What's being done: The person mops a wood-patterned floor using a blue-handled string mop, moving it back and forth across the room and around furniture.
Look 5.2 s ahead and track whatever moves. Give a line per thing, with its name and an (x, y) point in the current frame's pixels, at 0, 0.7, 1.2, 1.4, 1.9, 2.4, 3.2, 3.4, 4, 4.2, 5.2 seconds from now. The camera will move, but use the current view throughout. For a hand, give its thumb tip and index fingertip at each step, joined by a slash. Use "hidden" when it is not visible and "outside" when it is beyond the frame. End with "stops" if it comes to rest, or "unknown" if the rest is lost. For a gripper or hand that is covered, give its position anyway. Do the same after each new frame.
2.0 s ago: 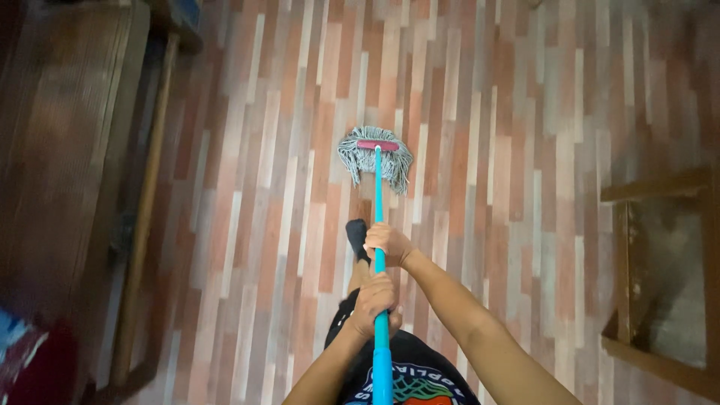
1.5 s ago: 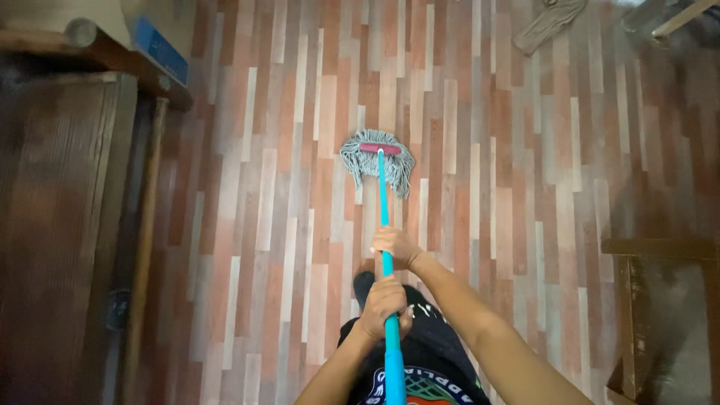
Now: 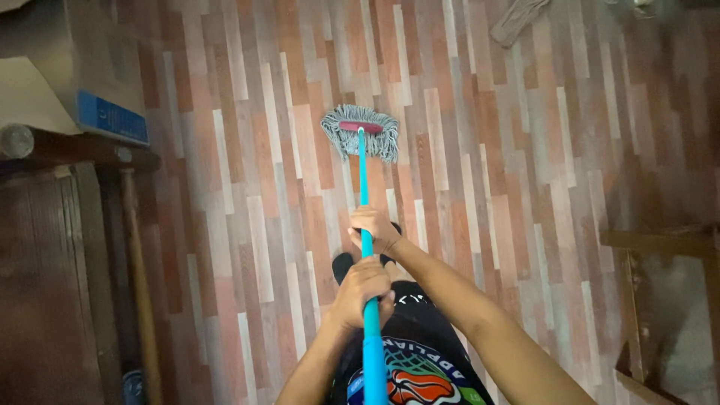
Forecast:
blue-handled string mop: (364, 195) (333, 319) outside outside outside outside outside outside outside outside outside
left hand: (399, 292)/(379, 300) outside outside outside outside outside outside outside outside outside outside
right hand: (345, 231)/(360, 233) (323, 337)/(339, 336) outside outside outside outside outside outside outside outside outside

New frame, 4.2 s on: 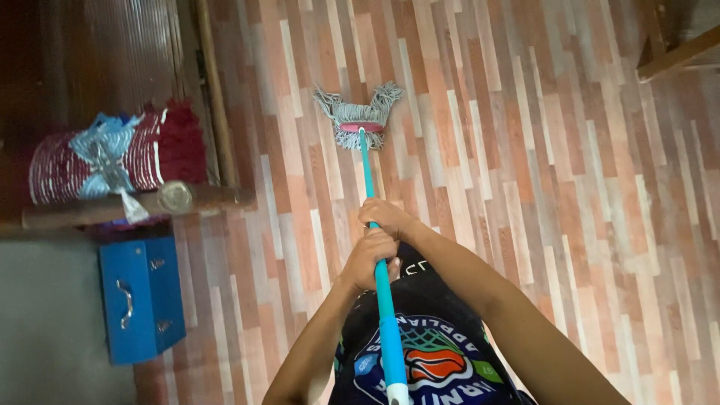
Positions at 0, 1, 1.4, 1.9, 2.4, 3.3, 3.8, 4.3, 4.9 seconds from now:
blue-handled string mop: (369, 189) (402, 360) outside outside outside outside outside outside outside
left hand: (402, 262)/(387, 264) outside outside outside outside outside outside outside outside
right hand: (361, 237)/(371, 227) (384, 386)/(396, 376) outside outside outside outside outside outside outside

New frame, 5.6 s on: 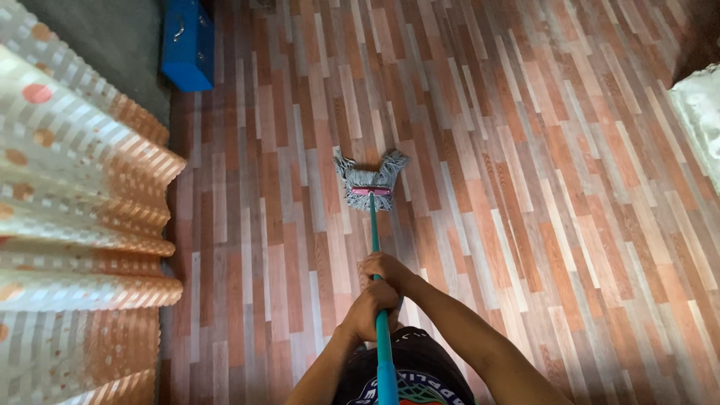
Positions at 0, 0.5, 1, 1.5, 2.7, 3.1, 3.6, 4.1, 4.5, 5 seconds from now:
blue-handled string mop: (375, 243) (355, 301) (353, 307) (349, 301) (348, 298) (349, 295) (351, 294) stops
left hand: (394, 317)/(384, 320) (372, 391)/(358, 390) (368, 401)/(352, 402) (362, 388)/(347, 389) (360, 386)/(344, 386) (359, 379)/(345, 382) (364, 379)/(351, 378) (359, 375)/(346, 380) (362, 376)/(348, 380) (365, 373)/(352, 375)
right hand: (362, 278)/(377, 278) (351, 333)/(358, 337) (347, 334)/(355, 339) (340, 325)/(356, 333) (343, 327)/(354, 333) (345, 327)/(353, 329) (346, 328)/(354, 329) stops

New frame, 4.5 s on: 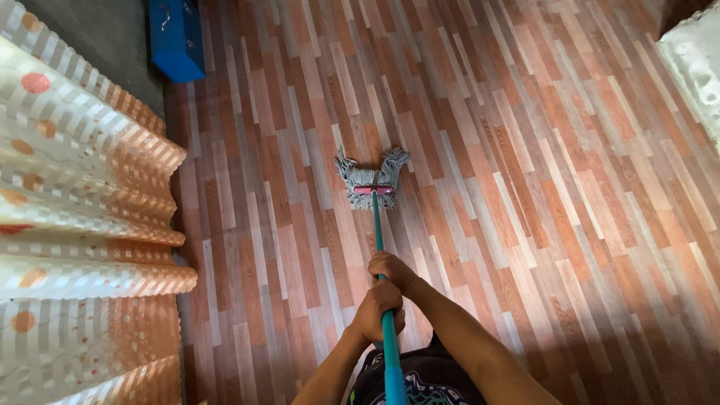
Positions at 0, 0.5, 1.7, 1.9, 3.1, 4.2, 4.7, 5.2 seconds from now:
blue-handled string mop: (379, 242) (381, 240) (389, 236) (393, 242) (439, 372) outside (389, 322) (375, 237)
left hand: (401, 313)/(388, 317) (403, 310)/(392, 312) (413, 302)/(403, 307) (420, 310)/(408, 312) outside outside (431, 404)/outside (412, 299)/(408, 303)
right hand: (370, 277)/(384, 278) (376, 274)/(386, 274) (382, 269)/(391, 273) (383, 277)/(394, 277) (426, 400)/(440, 398) outside (392, 349)/(401, 351) (374, 274)/(384, 273)

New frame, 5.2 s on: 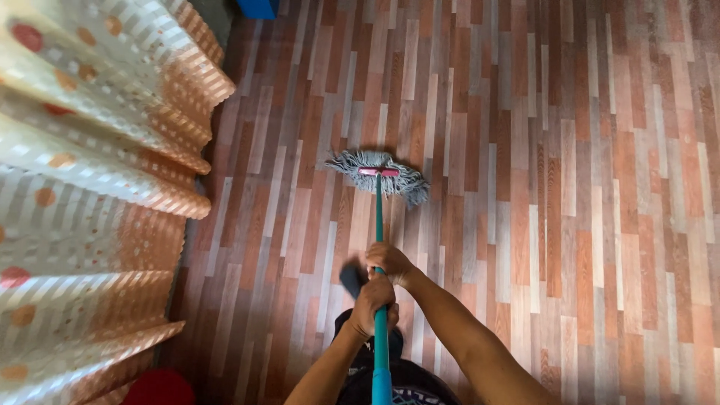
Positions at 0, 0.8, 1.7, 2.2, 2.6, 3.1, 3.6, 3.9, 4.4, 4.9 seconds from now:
blue-handled string mop: (379, 232) (372, 101) outside outside outside outside outside outside outside outside
left hand: (393, 305)/(387, 308) (381, 141)/(373, 148) outside outside outside outside outside outside outside outside
right hand: (367, 266)/(377, 269) (355, 145)/(367, 147) (384, 13)/(395, 22) outside outside outside outside outside outside outside

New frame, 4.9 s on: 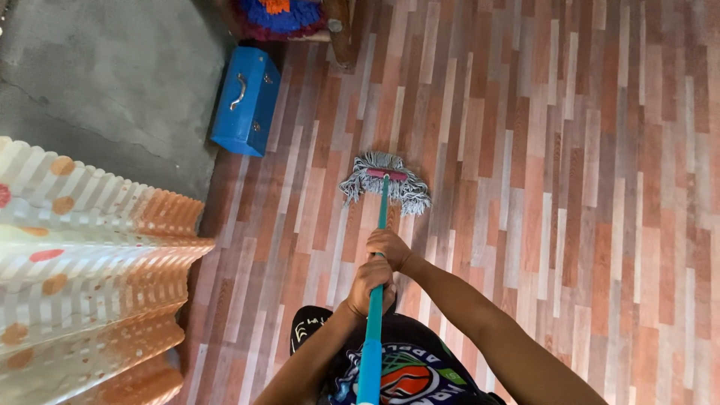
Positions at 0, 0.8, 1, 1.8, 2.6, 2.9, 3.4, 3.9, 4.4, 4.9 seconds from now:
blue-handled string mop: (382, 220) (377, 219) (376, 220) (358, 219) (369, 199) (382, 178) (382, 101) (382, 36) outside outside
left hand: (397, 283)/(385, 291) (394, 283)/(386, 292) (388, 282)/(379, 291) (367, 277)/(362, 290) (378, 261)/(373, 267) (396, 234)/(388, 241) (394, 141)/(385, 152) (389, 51)/(379, 65) outside outside
right hand: (360, 255)/(376, 257) (359, 255)/(375, 258) (361, 251)/(377, 258) (348, 252)/(366, 258) (352, 236)/(366, 239) (363, 219)/(376, 219) (363, 143)/(376, 147) (369, 88)/(374, 88) (396, 11)/(400, 12) outside

